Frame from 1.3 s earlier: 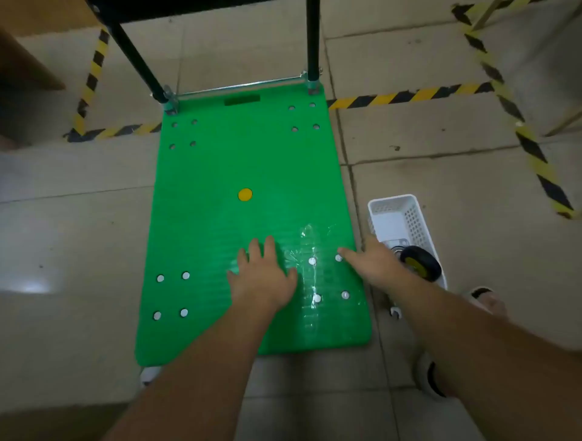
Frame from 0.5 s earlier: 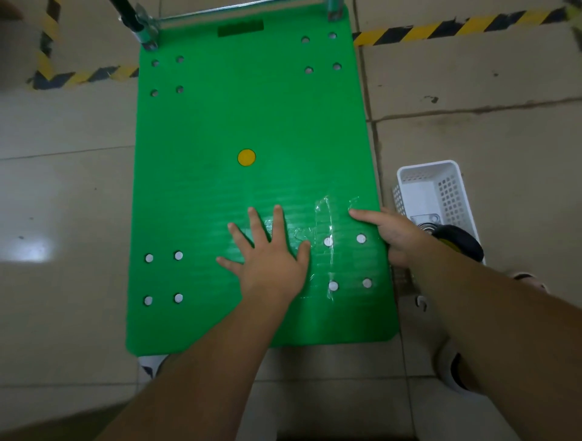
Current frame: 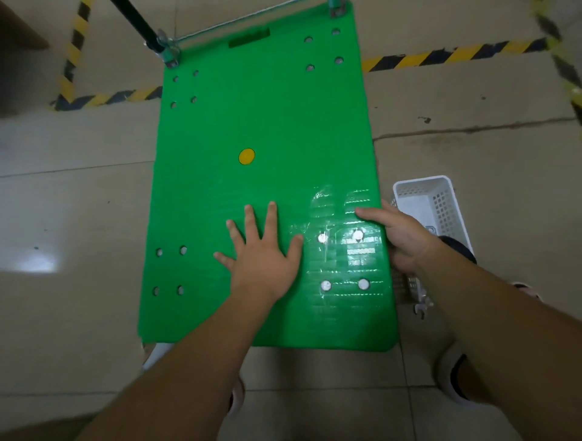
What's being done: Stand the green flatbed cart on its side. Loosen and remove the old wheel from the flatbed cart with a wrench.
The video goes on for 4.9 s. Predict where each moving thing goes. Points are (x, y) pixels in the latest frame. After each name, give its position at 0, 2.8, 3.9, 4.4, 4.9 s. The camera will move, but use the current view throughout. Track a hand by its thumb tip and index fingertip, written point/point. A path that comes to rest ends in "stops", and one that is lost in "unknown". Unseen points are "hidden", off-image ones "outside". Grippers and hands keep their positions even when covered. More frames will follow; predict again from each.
green flatbed cart: (259, 173) (298, 129) (303, 134) (307, 174) (313, 186)
left hand: (298, 233)/(271, 202) (308, 249)/(317, 288) (313, 134)/(303, 104) (311, 128)/(311, 116) (320, 129)/(328, 127)
right hand: (353, 215)/(349, 201) (262, 182)/(305, 129) (436, 230)/(428, 234) (447, 286)/(438, 270) (436, 307)/(432, 301)

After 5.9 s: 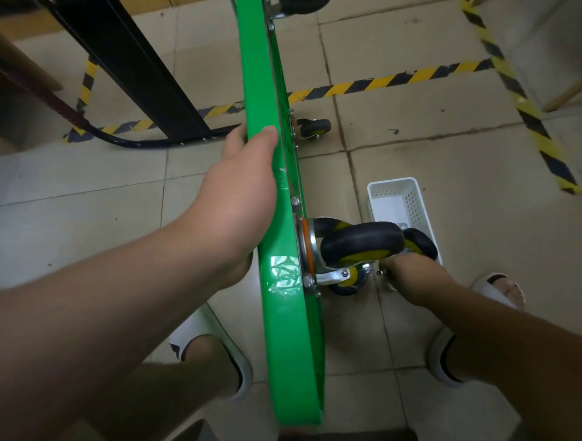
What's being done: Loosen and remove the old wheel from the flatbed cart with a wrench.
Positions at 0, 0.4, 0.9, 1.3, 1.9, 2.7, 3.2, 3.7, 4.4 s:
green flatbed cart: (277, 168) (272, 142) (266, 134) (267, 131) (273, 134) (270, 136) stops
silver open-end wrench: (386, 271) (412, 210) (411, 121) (346, 112) (319, 143) (310, 158) (305, 169) (292, 139) (304, 133)
left hand: (274, 130)/(274, 124) (269, 131)/(270, 123) (266, 129)/(273, 120) (264, 132)/(268, 116) (268, 118)/(270, 109) (260, 119)/(268, 113) (257, 118)/(264, 109) stops
right hand: (394, 273)/(386, 273) (410, 196)/(410, 203) (415, 92)/(410, 104) (346, 86)/(345, 97) (316, 115)/(326, 139) (312, 158)/(312, 162) (306, 170)/(308, 173) (288, 149)/(295, 142) (300, 162)/(296, 149)

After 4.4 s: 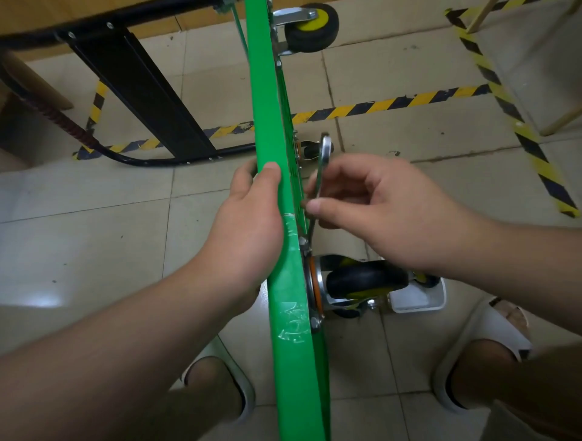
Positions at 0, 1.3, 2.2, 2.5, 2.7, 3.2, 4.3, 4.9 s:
silver open-end wrench: (316, 193) (306, 187) (337, 171) (343, 200) (338, 213) (333, 222) (303, 184) (318, 183)
right hand: (310, 205)/(305, 192) (300, 184)/(304, 188) (334, 166)/(332, 167) (344, 186)/(344, 195) (340, 196)/(339, 209) (334, 209)/(333, 221) (298, 186)/(300, 186) (313, 188)/(314, 182)

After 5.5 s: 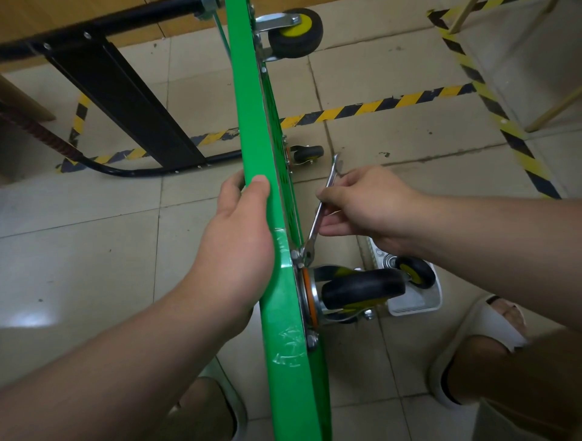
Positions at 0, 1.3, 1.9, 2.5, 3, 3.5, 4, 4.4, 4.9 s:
silver open-end wrench: (320, 209) (303, 214) (316, 194) (291, 195) (297, 210) (317, 178) (308, 199) (294, 196) (298, 204)
left hand: (253, 171)/(265, 160) (249, 176)/(258, 162) (242, 178)/(250, 162) (248, 171)/(259, 161) (253, 173)/(264, 163) stops
right hand: (320, 195)/(321, 199) (301, 240)/(298, 224) (314, 181)/(317, 191) (286, 196)/(289, 196) (294, 235)/(294, 224) (314, 173)/(316, 176) (304, 191)/(307, 198) (289, 196)/(290, 196) (293, 226)/(291, 216)

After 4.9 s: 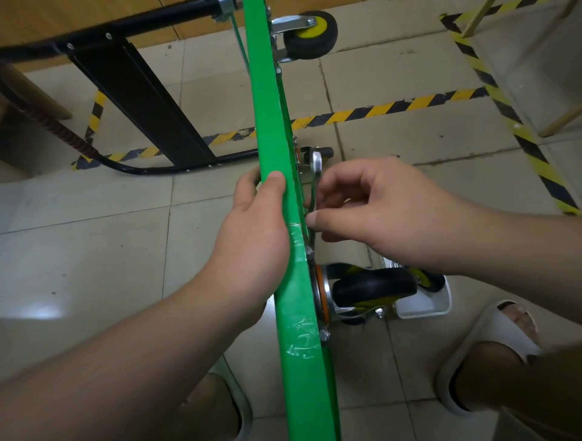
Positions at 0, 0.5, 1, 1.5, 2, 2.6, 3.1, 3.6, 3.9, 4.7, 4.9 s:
silver open-end wrench: (314, 200) (322, 198) (332, 192) (311, 200) (307, 191) (320, 210) (331, 181) (315, 199) (307, 192) (321, 215) (323, 184)
right hand: (308, 222)/(307, 212) (318, 213)/(315, 202) (332, 180)/(332, 189) (306, 193)/(310, 199) (304, 206)/(307, 200) (316, 232)/(313, 221) (330, 169)/(331, 176) (311, 193)/(313, 198) (301, 192)/(303, 191) (318, 236)/(312, 223) (321, 184)/(318, 175)

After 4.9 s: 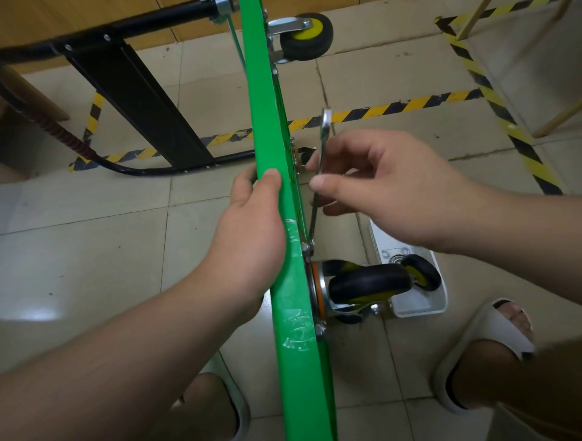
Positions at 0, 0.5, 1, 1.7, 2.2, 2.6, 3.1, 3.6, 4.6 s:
silver open-end wrench: (318, 182) (326, 192) (310, 199) (310, 200) (322, 183) (334, 188) (320, 201) (306, 189) (325, 173)
left hand: (268, 167)/(280, 160) (266, 167)/(275, 160) (262, 166)/(270, 155) (265, 166)/(273, 158) (268, 167)/(279, 161) stops
right hand: (316, 182)/(313, 173) (327, 174)/(324, 181) (303, 191)/(304, 193) (305, 217)/(300, 208) (318, 185)/(315, 178) (333, 172)/(331, 178) (318, 187)/(320, 193) (301, 189)/(301, 186) (326, 173)/(320, 167)

